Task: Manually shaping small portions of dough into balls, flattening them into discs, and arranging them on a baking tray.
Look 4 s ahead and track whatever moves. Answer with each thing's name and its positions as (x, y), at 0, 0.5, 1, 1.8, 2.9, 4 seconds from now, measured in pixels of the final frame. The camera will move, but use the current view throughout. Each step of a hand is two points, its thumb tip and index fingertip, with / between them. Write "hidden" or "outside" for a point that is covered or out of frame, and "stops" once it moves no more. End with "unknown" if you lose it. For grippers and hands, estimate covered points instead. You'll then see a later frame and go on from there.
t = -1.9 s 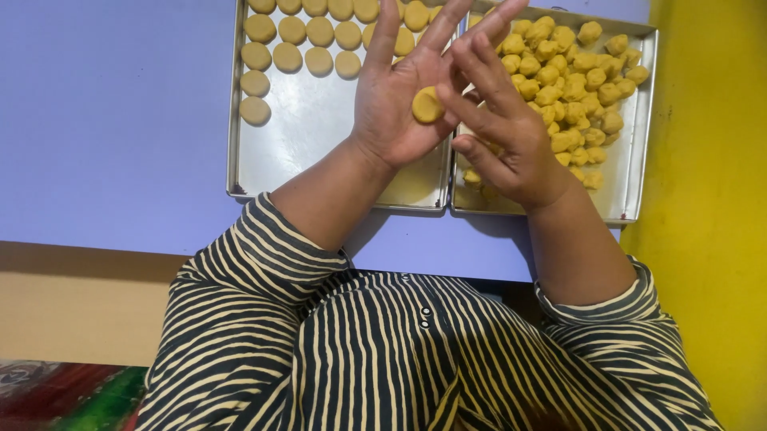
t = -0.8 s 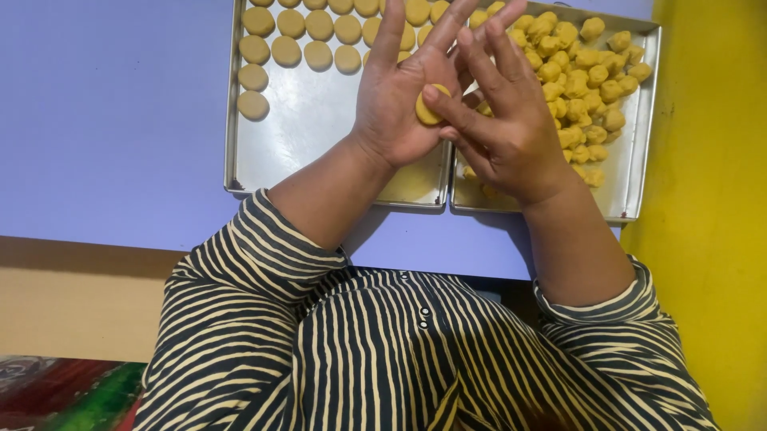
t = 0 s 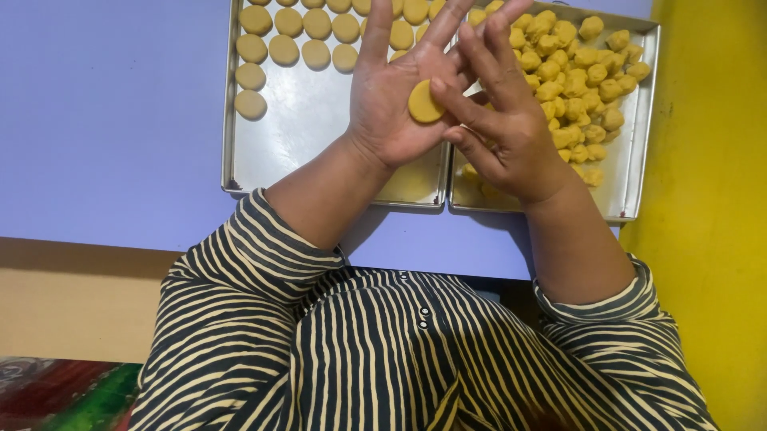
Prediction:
yellow dough disc: (427, 102) (425, 95) (424, 95) (430, 103) (497, 70) (433, 88)
left hand: (376, 1)/outside (374, 2)/outside (367, 2)/outside (376, 8)/outside (494, 87)/(480, 79) (432, 86)/(421, 72)
right hand: (436, 130)/(423, 96) (419, 140)/(401, 118) (445, 141)/(426, 109) (466, 113)/(460, 63) (503, 80)/(525, 44) (520, 69)/(534, 42)

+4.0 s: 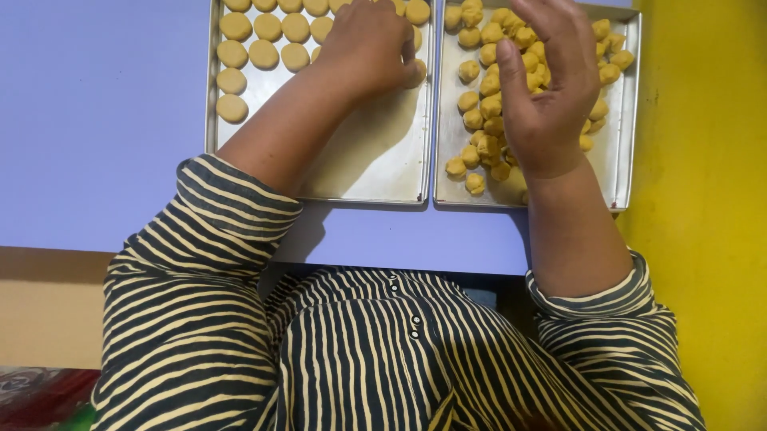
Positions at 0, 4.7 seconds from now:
left hand: (413, 71)/(402, 56) (430, 69)/(466, 51)

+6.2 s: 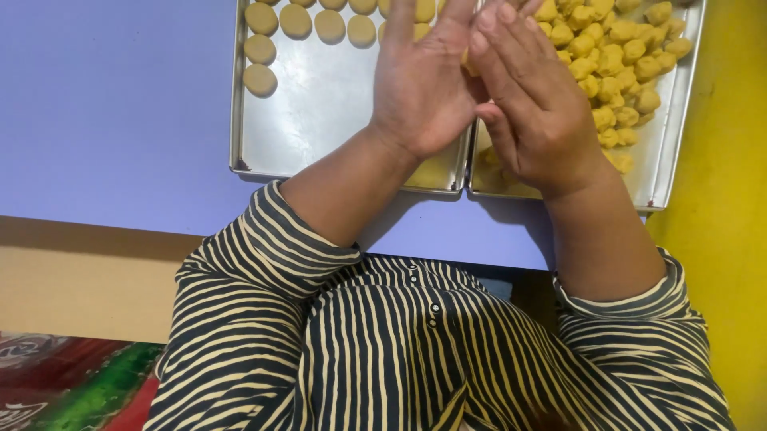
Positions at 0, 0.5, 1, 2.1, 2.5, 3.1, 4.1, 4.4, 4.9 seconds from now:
yellow dough piece: (471, 62) (451, 79) (432, 91) (453, 70) (464, 75) hidden (461, 77) (459, 81) (457, 88)
left hand: outside outside outside outside outside outside outside (424, 2)/outside (407, 3)/outside
right hand: (462, 111)/(460, 52) (454, 142)/(446, 92) (432, 162)/(419, 115) (450, 124)/(451, 58) (458, 116)/(460, 57) (424, 162)/(415, 111) (453, 120)/(460, 55) (438, 138)/(441, 73) (454, 132)/(455, 67)

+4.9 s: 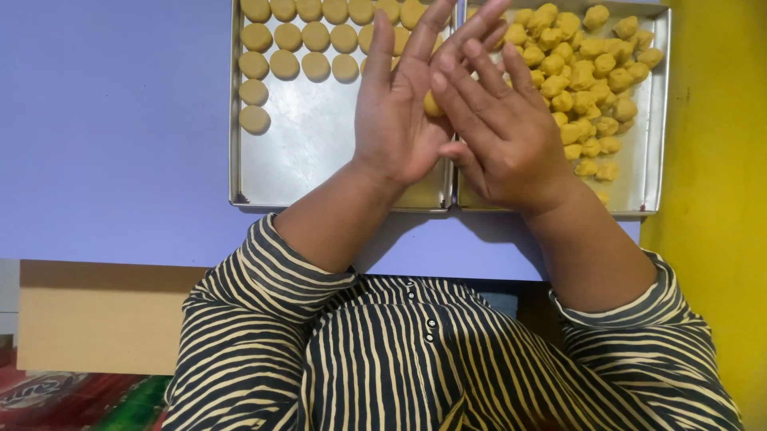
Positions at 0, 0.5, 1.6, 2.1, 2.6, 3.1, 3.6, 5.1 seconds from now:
yellow dough piece: (434, 104) (426, 115) (419, 121) (418, 122) (422, 115) (426, 114) (421, 118) (451, 111)
left hand: (378, 27)/outside (370, 22)/outside (359, 20)/outside (359, 19)/outside (359, 18)/outside (355, 20)/outside (351, 15)/outside (405, 31)/outside
right hand: (433, 147)/(429, 85) (434, 158)/(415, 110) (436, 162)/(409, 116) (431, 154)/(410, 111) (429, 163)/(402, 128) (438, 162)/(406, 129) (442, 159)/(413, 120) (452, 119)/(467, 80)

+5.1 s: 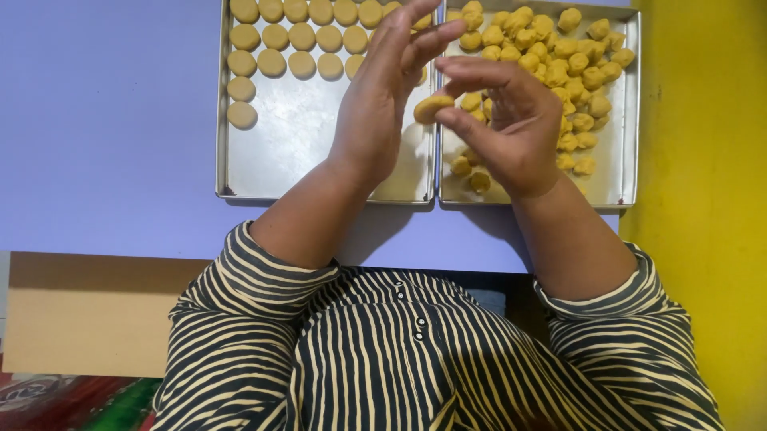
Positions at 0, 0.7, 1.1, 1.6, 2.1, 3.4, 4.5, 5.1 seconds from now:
yellow dough piece: (434, 109) (279, 108) (242, 144) (241, 148) stops
left hand: (391, 35)/(438, 5) (286, 101)/(268, 101) (244, 136)/(231, 131) (242, 139)/(224, 128) (239, 140)/(215, 121) outside (341, 12)/outside (385, 15)/outside
right hand: (439, 120)/(452, 82) (447, 103)/(456, 51) (453, 96)/(459, 48) (453, 89)/(460, 48) (571, 19)/(588, 5) (533, 79)/(529, 45) (432, 165)/(420, 117) (422, 179)/(408, 124)

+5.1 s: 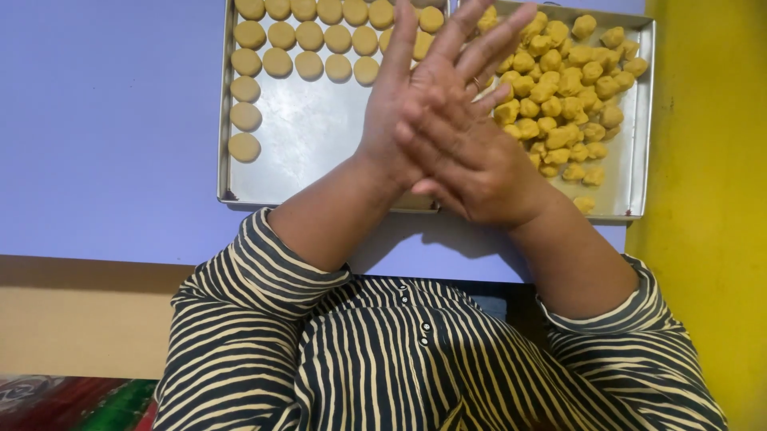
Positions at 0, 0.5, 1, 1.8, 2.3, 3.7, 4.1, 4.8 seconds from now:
yellow dough piece: hidden hidden (435, 104) (436, 101) (436, 99) (416, 109) (419, 117) (420, 118)
left hand: (386, 19)/outside (395, 24)/outside (368, 23)/outside (396, 32)/outside (353, 26)/outside (353, 17)/outside (360, 16)/outside (366, 13)/outside
right hand: (417, 180)/(405, 126) (430, 157)/(426, 99) (434, 141)/(429, 91) (419, 156)/(420, 94) (430, 144)/(433, 84) (426, 175)/(414, 114) (425, 163)/(409, 114) (441, 160)/(417, 113)

